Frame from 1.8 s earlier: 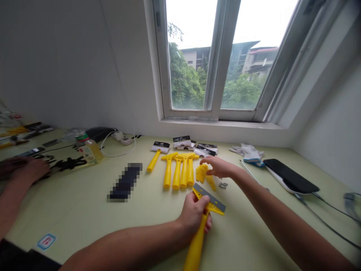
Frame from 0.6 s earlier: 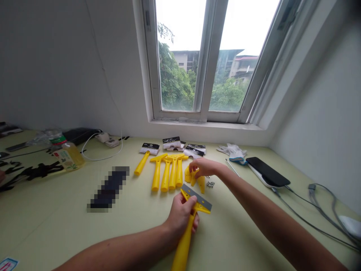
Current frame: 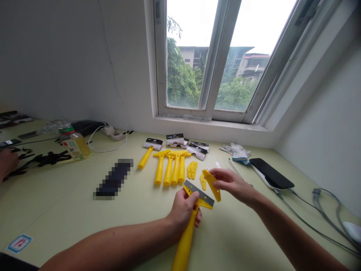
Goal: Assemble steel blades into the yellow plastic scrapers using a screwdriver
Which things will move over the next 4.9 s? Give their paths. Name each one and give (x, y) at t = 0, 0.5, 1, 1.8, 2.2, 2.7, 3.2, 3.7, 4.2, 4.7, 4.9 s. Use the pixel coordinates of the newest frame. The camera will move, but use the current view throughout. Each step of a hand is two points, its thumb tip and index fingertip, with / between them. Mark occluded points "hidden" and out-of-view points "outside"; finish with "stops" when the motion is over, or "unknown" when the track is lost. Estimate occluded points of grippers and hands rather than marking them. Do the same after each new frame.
yellow plastic clamp plate: (212, 184) (202, 180) (204, 190) (203, 192) (203, 195) (202, 195) (202, 196) (203, 195) (202, 197) (203, 199) (201, 197)
left hand: (200, 190)/(196, 194) (201, 190)/(197, 192) (202, 191)/(199, 193) (203, 189)/(204, 194) (203, 190)/(204, 194) (204, 193)/(205, 195) (204, 190)/(205, 195) (203, 189)/(205, 195) (204, 192)/(206, 197) (207, 196)/(207, 200) (205, 194)/(204, 195)
right hand: (212, 182)/(207, 174) (207, 183)/(211, 182) (205, 190)/(206, 189) (204, 190)/(204, 191) (204, 191)/(202, 193) (203, 192)/(204, 194) (203, 192)/(204, 195) (204, 192)/(206, 196) (203, 193)/(205, 197) (203, 191)/(202, 194) (203, 195)/(202, 193)

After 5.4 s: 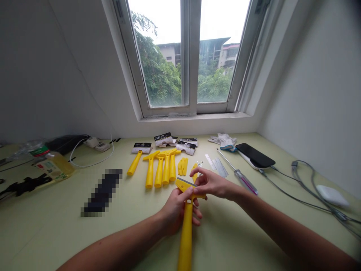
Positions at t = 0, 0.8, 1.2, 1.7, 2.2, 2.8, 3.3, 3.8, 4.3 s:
yellow plastic scraper with steel blade: (187, 221) (186, 217) (184, 218) (184, 220) (182, 219) (183, 214) (184, 214) (185, 216) (184, 218)
yellow plastic clamp plate: (190, 189) (187, 186) (184, 186) (185, 186) (187, 185) (191, 180) (190, 181) stops
left hand: (193, 186)/(195, 191) (190, 185)/(191, 192) (188, 184)/(191, 190) (190, 186)/(192, 192) (191, 184)/(191, 188) (192, 190)/(195, 181) (193, 202)/(193, 184) (192, 202)/(194, 185) (192, 202)/(194, 187)
right hand: (195, 191)/(192, 179) (204, 161)/(204, 163) (198, 188)/(198, 190) (195, 191)/(195, 185) (194, 191)/(190, 181) (198, 184)/(191, 170) (197, 185)/(190, 173) (204, 160)/(200, 160) (200, 170)/(197, 170)

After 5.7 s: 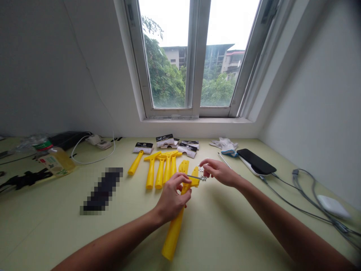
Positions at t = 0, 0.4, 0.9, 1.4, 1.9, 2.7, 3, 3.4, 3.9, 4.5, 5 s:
yellow plastic scraper with steel blade: (178, 215) (174, 205) (174, 207) (174, 207) (174, 209) (174, 212) (175, 212) (177, 214) (177, 211) (168, 207) (161, 210)
screwdriver with clear purple handle: (236, 174) (236, 174) (236, 174) (236, 174) (236, 174) (236, 174) (236, 174) (236, 174) (236, 174) (244, 169) (231, 188)
small metal screw: hidden hidden (206, 174) (201, 166) (191, 176) hidden hidden hidden hidden hidden (175, 177)
left hand: (193, 190)/(192, 186) (189, 180)/(184, 177) (189, 186)/(186, 181) (189, 185)/(184, 180) (190, 183)/(185, 178) (191, 183)/(185, 178) (192, 186)/(188, 181) (195, 189)/(192, 181) (193, 185)/(189, 180) (179, 178)/(174, 174) (173, 180)/(168, 177)
right hand: (203, 166)/(200, 168) (208, 176)/(205, 177) (208, 174)/(207, 177) (207, 169)/(201, 169) (194, 181)/(194, 179) (192, 177)/(192, 177) (192, 178)/(192, 173) (193, 180)/(193, 178) (197, 174)/(191, 170) (250, 176)/(248, 173) (248, 188)/(238, 187)

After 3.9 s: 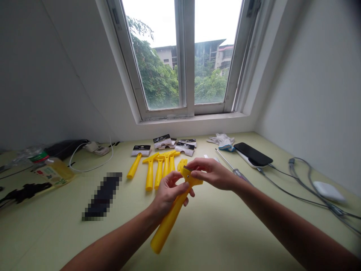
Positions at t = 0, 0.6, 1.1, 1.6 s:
yellow plastic scraper with steel blade: (174, 211) (166, 207) (159, 211) (162, 211)
screwdriver with clear purple handle: (236, 171) (240, 163) (228, 183) (228, 182)
left hand: (189, 184)/(185, 178) (176, 177)/(171, 175) (170, 180)/(165, 178) (173, 182)/(168, 180)
right hand: (192, 172)/(187, 169) (246, 170)/(245, 167) (243, 181)/(234, 181) (242, 181)/(234, 182)

